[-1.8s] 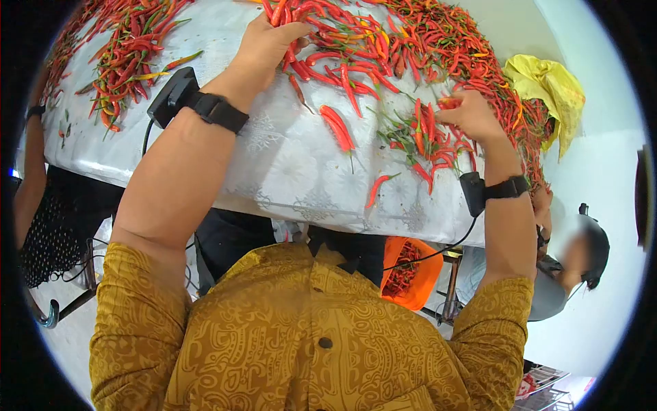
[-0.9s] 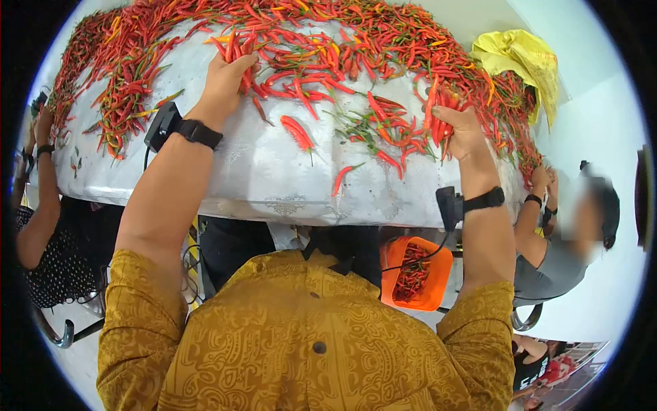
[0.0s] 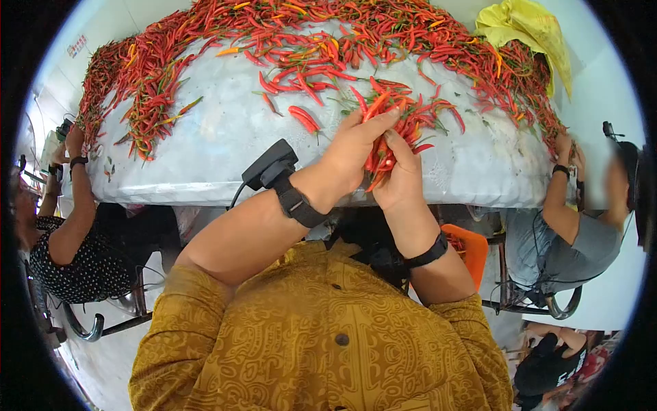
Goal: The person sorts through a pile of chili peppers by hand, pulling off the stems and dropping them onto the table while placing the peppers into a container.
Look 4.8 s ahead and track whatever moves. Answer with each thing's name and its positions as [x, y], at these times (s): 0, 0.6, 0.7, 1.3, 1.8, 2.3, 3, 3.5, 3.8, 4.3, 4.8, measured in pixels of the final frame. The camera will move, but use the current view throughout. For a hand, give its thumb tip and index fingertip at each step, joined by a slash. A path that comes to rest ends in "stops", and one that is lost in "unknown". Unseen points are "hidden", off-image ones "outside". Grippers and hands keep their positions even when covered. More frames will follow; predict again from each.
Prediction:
bunch of red chili peppers: [378, 118] [404, 131] [409, 132] [421, 147] [428, 152] [492, 194] hidden hidden hidden hidden hidden
bunch of red chili peppers: [390, 144] [408, 141] [413, 142] [422, 154] [429, 157] [492, 196] hidden hidden hidden hidden hidden
handful of green-stemmed red chilies: hidden hidden hidden hidden hidden hidden hidden hidden hidden [409, 69] [394, 105]
left hand: [391, 111]/[396, 109] [381, 104]/[404, 110] [391, 111]/[412, 113] [407, 122]/[412, 109] [424, 133]/[427, 115] [342, 67]/[341, 49] [235, 53]/[233, 43] [252, 60]/[256, 50] [265, 67]/[270, 58] stops
right hand: [386, 133]/[389, 116] [387, 141]/[401, 125] [393, 142]/[406, 124] [427, 150]/[415, 135] [437, 149]/[424, 134] [505, 195]/[503, 181] [513, 250]/[516, 248] [438, 95]/[434, 85] [372, 85]/[385, 83] [408, 69]/[402, 77] [399, 109]/[401, 105]

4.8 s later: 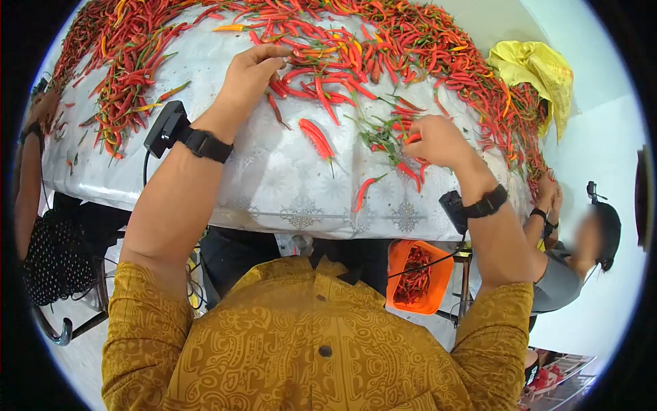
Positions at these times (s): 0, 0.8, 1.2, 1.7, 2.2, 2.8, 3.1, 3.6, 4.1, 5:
handful of green-stemmed red chilies: [413, 138] [390, 132] [401, 109] [420, 99] [406, 126] [435, 122] [455, 104] [412, 103] [429, 131] [451, 118]
right hand: [417, 144]/[419, 138] [391, 132]/[388, 144] [394, 118]/[386, 110] [411, 121]/[403, 110] [401, 133]/[401, 120] [430, 109]/[422, 110] [451, 95]/[447, 90] [404, 116]/[404, 113] [431, 140]/[425, 129] [442, 131]/[440, 123]

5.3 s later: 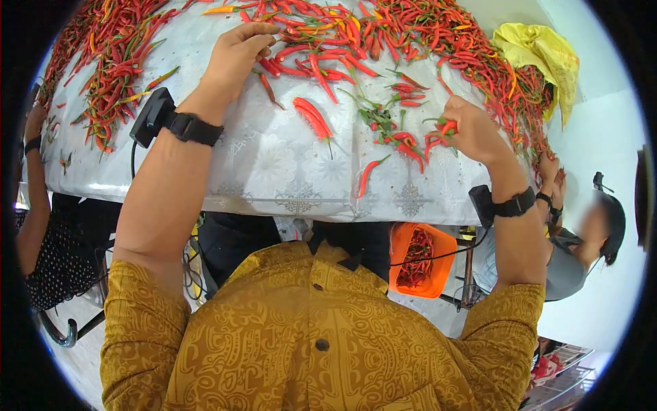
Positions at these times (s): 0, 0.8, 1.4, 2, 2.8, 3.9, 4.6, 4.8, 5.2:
handful of green-stemmed red chilies: [448, 127] [408, 128] [401, 125] [464, 112] [474, 127] [474, 108] [478, 103] [501, 123] [492, 245]
right hand: [448, 135]/[447, 126] [411, 138]/[405, 125] [409, 129]/[404, 118] [463, 122]/[462, 109] [473, 132]/[480, 135] [466, 112]/[463, 105] [473, 111]/[470, 100] [495, 132]/[496, 119] [485, 250]/[488, 246]

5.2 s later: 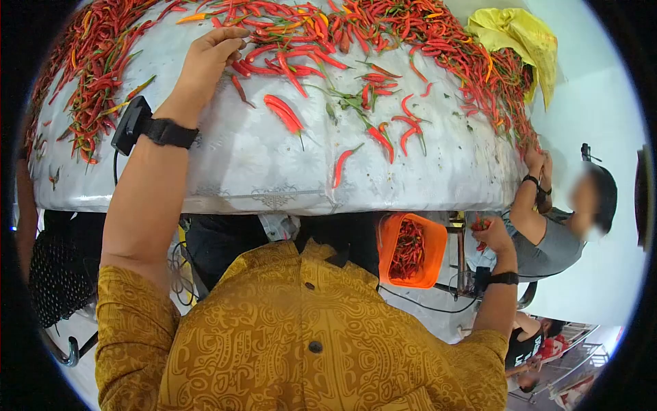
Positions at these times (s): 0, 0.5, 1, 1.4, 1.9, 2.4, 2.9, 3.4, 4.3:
handful of stemless red chilies: hidden hidden hidden hidden hidden hidden [353, 61] [355, 49] [347, 89]
curved red chili pepper: [408, 121] [408, 121] [404, 102] [403, 90] hidden hidden hidden hidden hidden
left hand: [238, 41]/[247, 33] [236, 39]/[245, 32] [238, 39]/[248, 32] [240, 40]/[249, 33] [247, 52]/[257, 35] [253, 57]/[268, 42] [255, 63]/[267, 45] [249, 58]/[259, 44] [250, 57]/[258, 44]
right hand: [474, 233]/[476, 229] [465, 164]/[467, 159] [414, 116]/[411, 117] [407, 96]/[396, 91] [342, 66]/[316, 54] [344, 58]/[315, 45] [359, 66]/[339, 61] [352, 61]/[346, 58] [346, 94]/[338, 84]

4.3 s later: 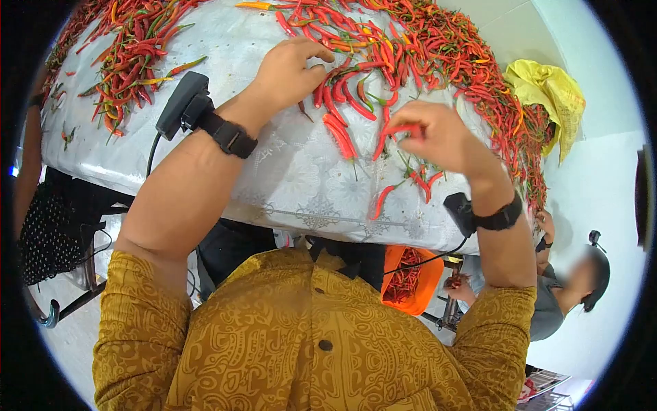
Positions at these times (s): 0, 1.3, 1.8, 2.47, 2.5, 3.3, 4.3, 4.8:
handful of stemless red chilies: [409, 130] [349, 95] [331, 84] [358, 64] [354, 69] [405, 57] [372, 62] [394, 56]
left hand: [317, 68]/[327, 56] [304, 45]/[315, 36] [300, 41]/[309, 32] [296, 39]/[305, 31] [296, 39]/[305, 31] [307, 48]/[316, 33] [331, 90]/[344, 77] [319, 57]/[325, 47]
right hand: [406, 135]/[400, 124] [349, 95]/[340, 85] [336, 79]/[331, 71] [342, 80]/[343, 67] [339, 86]/[342, 74] [399, 68]/[398, 59] [374, 59]/[369, 51] [386, 68]/[387, 57]

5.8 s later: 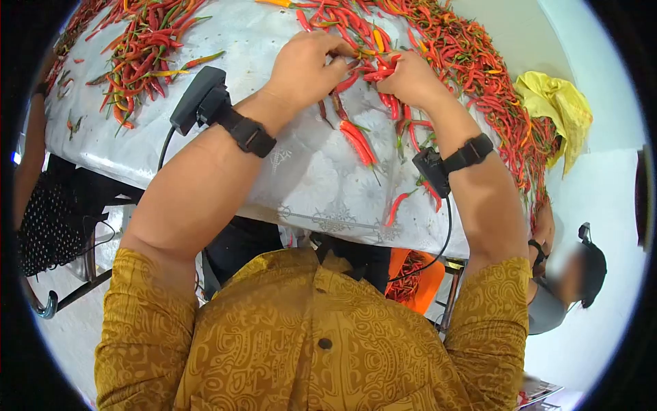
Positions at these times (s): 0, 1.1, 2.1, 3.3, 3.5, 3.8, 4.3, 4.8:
handful of stemless red chilies: [382, 71] [423, 290] hidden hidden hidden hidden hidden hidden
red chili pepper: hidden [435, 192] [438, 180] [408, 185] stops
right hand: [382, 84]/[387, 74] [475, 285]/[482, 276] [443, 178]/[444, 186] [439, 120]/[438, 94] [461, 103]/[458, 92] [451, 89]/[449, 84] [435, 77]/[440, 73] [422, 66]/[427, 66]

